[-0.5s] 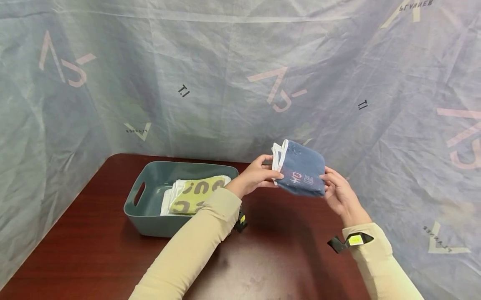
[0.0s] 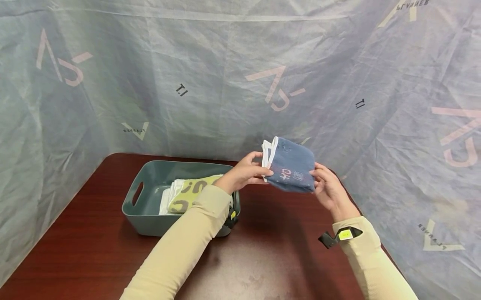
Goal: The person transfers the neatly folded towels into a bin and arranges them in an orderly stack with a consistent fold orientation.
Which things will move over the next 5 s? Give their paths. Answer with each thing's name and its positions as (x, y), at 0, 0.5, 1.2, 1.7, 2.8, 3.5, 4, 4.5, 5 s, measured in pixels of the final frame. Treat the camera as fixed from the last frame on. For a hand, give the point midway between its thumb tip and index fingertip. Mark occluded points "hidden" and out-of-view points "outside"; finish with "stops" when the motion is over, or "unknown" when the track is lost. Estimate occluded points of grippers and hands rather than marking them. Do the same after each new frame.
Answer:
folded blue towel: (290, 164) (280, 161) (260, 160) (247, 159) (224, 157) (216, 162) (213, 172) (211, 183) (211, 183)
left hand: (269, 164) (259, 161) (240, 160) (226, 160) (203, 159) (196, 165) (191, 174) (186, 169) (181, 165)
right hand: (312, 168) (303, 165) (282, 163) (269, 161) (248, 157) (238, 163) (234, 173) (246, 173) (259, 178)

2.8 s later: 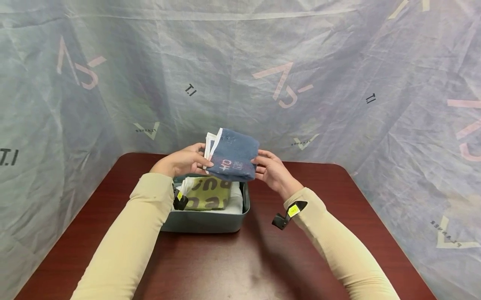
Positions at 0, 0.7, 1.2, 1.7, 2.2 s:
folded blue towel: (233, 155) (225, 160) (222, 170) (220, 181) (220, 181)
left hand: (212, 157) (205, 163) (201, 172) (196, 167) (191, 163)
right hand: (256, 155) (247, 160) (243, 171) (255, 170) (267, 175)

